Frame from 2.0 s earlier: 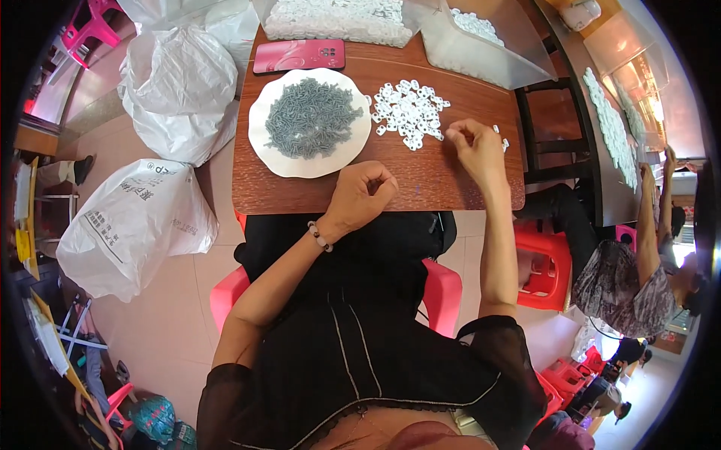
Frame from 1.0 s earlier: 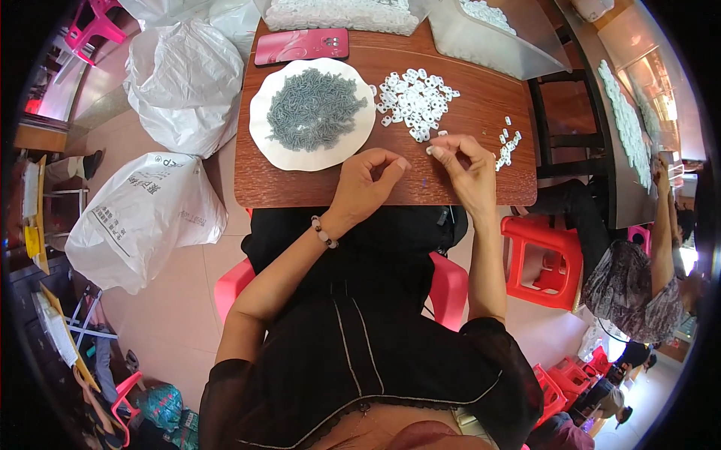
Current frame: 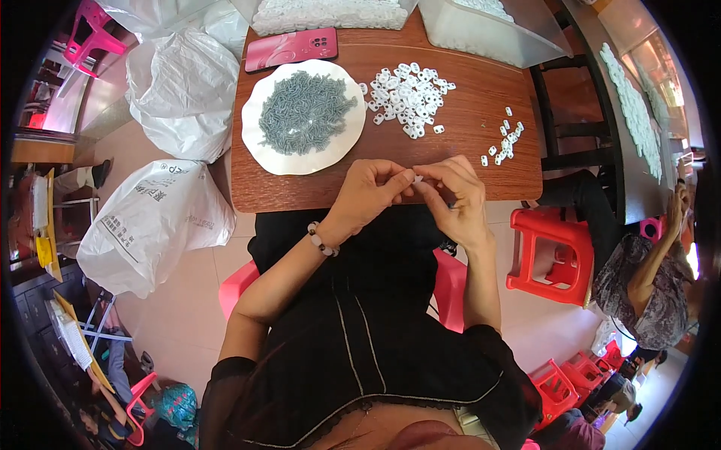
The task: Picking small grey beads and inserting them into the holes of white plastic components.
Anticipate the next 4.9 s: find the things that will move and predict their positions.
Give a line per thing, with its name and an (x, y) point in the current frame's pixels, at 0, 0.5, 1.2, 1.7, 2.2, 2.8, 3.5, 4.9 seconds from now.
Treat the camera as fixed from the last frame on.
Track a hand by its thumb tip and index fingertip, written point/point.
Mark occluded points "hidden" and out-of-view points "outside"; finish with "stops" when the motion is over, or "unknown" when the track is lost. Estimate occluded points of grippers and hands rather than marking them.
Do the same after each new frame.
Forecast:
small white plastic component: (418, 179) hidden hidden hidden hidden hidden hidden (410, 156)
pinch of small grey beads: hidden hidden hidden (320, 111) (342, 127) (343, 128) hidden (398, 159)
left hand: (413, 175)/(414, 184) (397, 166)/(397, 163) (322, 116)/(318, 113) (319, 105)/(325, 111) (341, 126)/(343, 130) (341, 130)/(344, 136) (324, 122)/(325, 112) (394, 159)/(392, 161)
right hand: (425, 183)/(424, 171) (431, 178)/(433, 176) (430, 174)/(434, 177) (412, 157)/(412, 155) (356, 130)/(353, 122) (355, 133)/(356, 129) (364, 130)/(365, 127) (413, 164)/(411, 154)

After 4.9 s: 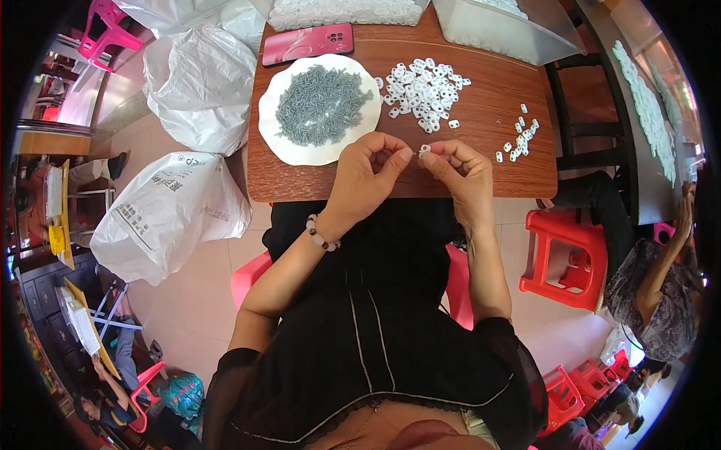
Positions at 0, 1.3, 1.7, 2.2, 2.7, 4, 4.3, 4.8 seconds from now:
small white plastic component: (425, 150) (426, 168) (423, 168) (425, 169) (419, 170) (423, 170) (420, 171) (417, 173)
pinch of small grey beads: (412, 152) (420, 165) (419, 165) (420, 166) (414, 168) stops
left hand: (409, 152)/(407, 154) (414, 166)/(408, 166) (413, 166)/(408, 167) (414, 170)/(409, 170) (411, 167)/(407, 169) stops
right hand: (428, 157)/(426, 148) (431, 169)/(433, 172) (429, 169)/(429, 173) (429, 171)/(431, 173) (425, 171)/(427, 173) (428, 171)/(431, 174) (426, 172)/(429, 176) (423, 173)/(425, 178)

